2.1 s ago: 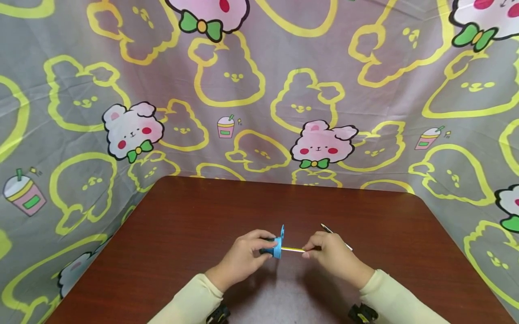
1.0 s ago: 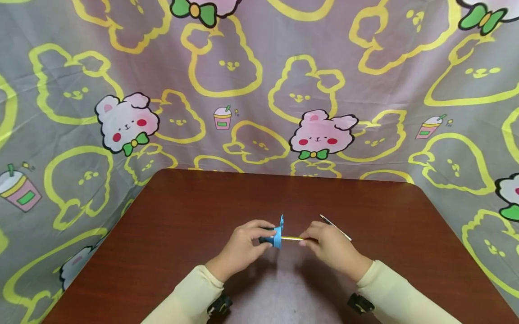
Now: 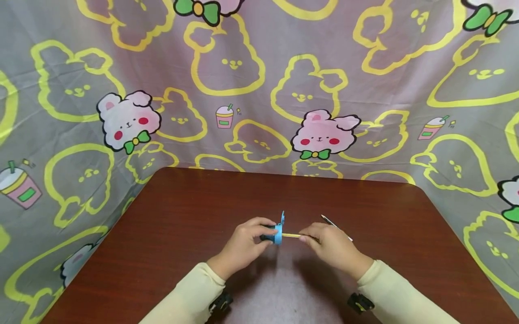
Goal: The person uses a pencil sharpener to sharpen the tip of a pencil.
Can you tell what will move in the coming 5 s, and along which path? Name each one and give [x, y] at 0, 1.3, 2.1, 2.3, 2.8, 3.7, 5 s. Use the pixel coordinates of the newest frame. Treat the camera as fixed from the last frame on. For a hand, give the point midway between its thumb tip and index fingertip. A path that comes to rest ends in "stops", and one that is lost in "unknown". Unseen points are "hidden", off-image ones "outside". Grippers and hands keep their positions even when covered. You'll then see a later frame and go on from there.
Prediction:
right hand: [298, 239] [303, 238] [304, 249] [303, 246] [305, 238] stops

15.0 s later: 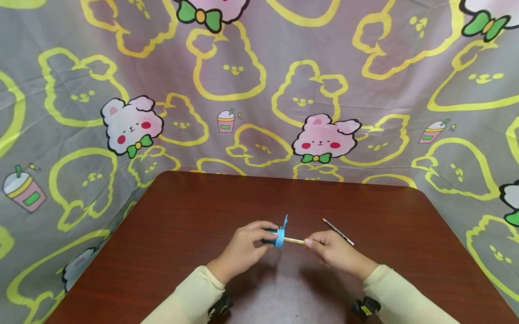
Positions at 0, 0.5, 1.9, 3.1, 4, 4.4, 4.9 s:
blue pencil sharpener: [278, 237] [275, 235] [276, 236] [273, 233] [268, 232] stops
yellow pencil: [298, 241] [295, 236] [297, 239] [296, 238] [309, 236] [318, 231] [325, 230]
left hand: [276, 242] [273, 237] [276, 240] [271, 237] [268, 235] stops
right hand: [305, 247] [303, 237] [303, 243] [308, 243] [318, 241] [325, 236] [333, 237]

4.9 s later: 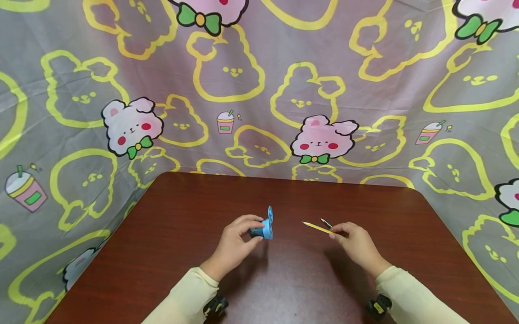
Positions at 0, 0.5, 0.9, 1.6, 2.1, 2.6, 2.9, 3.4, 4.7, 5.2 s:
yellow pencil: [324, 229] [327, 233] [331, 236] [335, 239] [335, 240] [335, 243] stops
right hand: [331, 236] [335, 241] [338, 243] [343, 245] [343, 247] [342, 250] [342, 251] [341, 251] [344, 240] [344, 240]

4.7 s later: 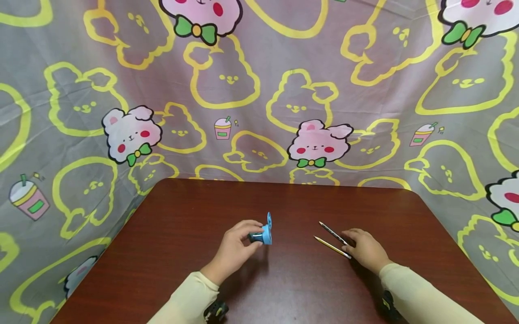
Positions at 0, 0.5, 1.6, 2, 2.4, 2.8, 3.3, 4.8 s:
blue pencil sharpener: [265, 235] [265, 235] [264, 234] [264, 233] [264, 234] [265, 234] [267, 236] [271, 246]
black and white patterned pencil: [335, 234] [335, 234] [334, 229] [333, 227] [328, 228] [316, 234] [304, 236] [293, 247]
left hand: [264, 238] [263, 238] [263, 238] [262, 237] [263, 237] [264, 239] [266, 240] [271, 249]
right hand: [342, 242] [342, 243] [343, 237] [342, 234] [337, 236] [328, 242] [317, 240] [300, 247]

